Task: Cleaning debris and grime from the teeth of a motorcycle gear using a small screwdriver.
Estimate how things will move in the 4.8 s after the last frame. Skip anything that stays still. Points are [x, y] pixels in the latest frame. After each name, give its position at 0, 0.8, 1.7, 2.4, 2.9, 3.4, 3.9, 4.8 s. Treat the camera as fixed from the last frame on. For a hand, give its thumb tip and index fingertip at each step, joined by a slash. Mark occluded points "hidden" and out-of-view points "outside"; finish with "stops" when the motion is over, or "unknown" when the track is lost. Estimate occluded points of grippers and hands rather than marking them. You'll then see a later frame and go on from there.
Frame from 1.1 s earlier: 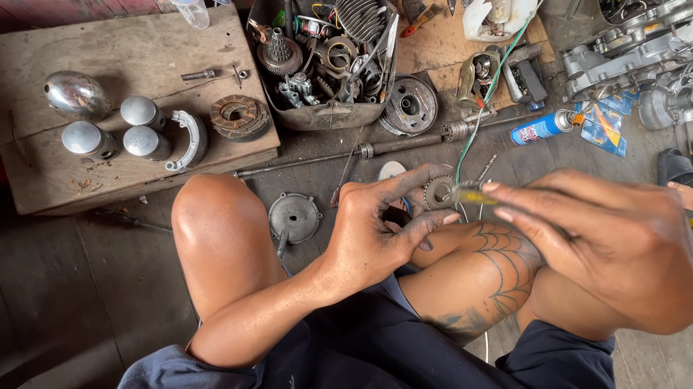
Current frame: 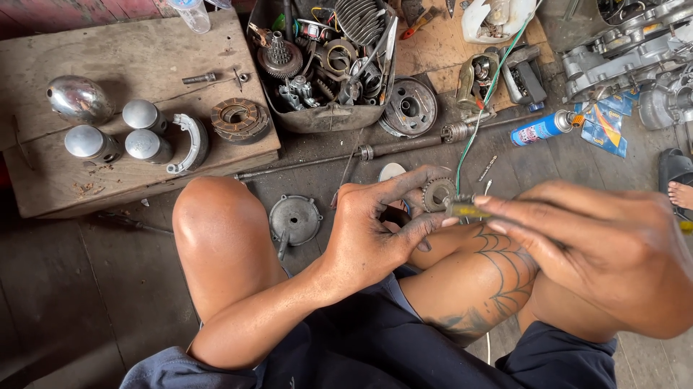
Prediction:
small metal gear: [439, 196] [453, 205] stops
left hand: [454, 217]/[444, 170] [448, 228]/[454, 178] [446, 229]/[453, 182] [446, 229]/[452, 182] [444, 228]/[452, 181] [439, 228]/[452, 178] [442, 225]/[451, 179] [449, 227]/[451, 178]

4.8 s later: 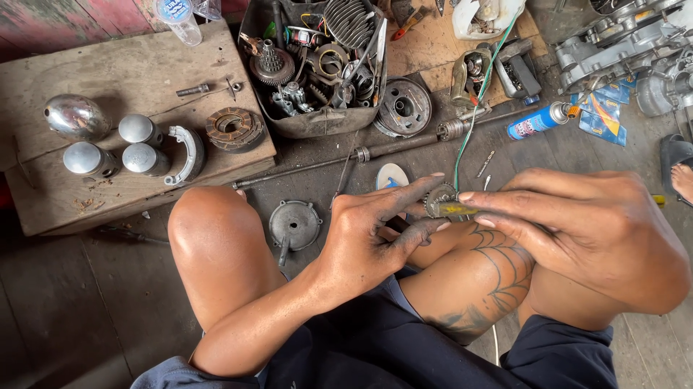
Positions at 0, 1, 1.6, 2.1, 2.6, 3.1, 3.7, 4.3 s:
yellow-handled cleaning tool: [496, 213] [501, 212] [504, 213] [502, 218] [498, 218] [498, 219] [513, 216] [499, 222]
left hand: [438, 226]/[436, 177] [444, 228]/[443, 176] [438, 224]/[443, 174] [438, 222]/[439, 175] [436, 221]/[439, 176] [425, 220]/[436, 176] stops
right hand: [488, 222]/[468, 197] [491, 217]/[471, 198] [496, 222]/[476, 200] [493, 226]/[476, 201] [493, 226]/[470, 202] [493, 227]/[470, 202] [509, 219]/[483, 194] [501, 220]/[469, 205]

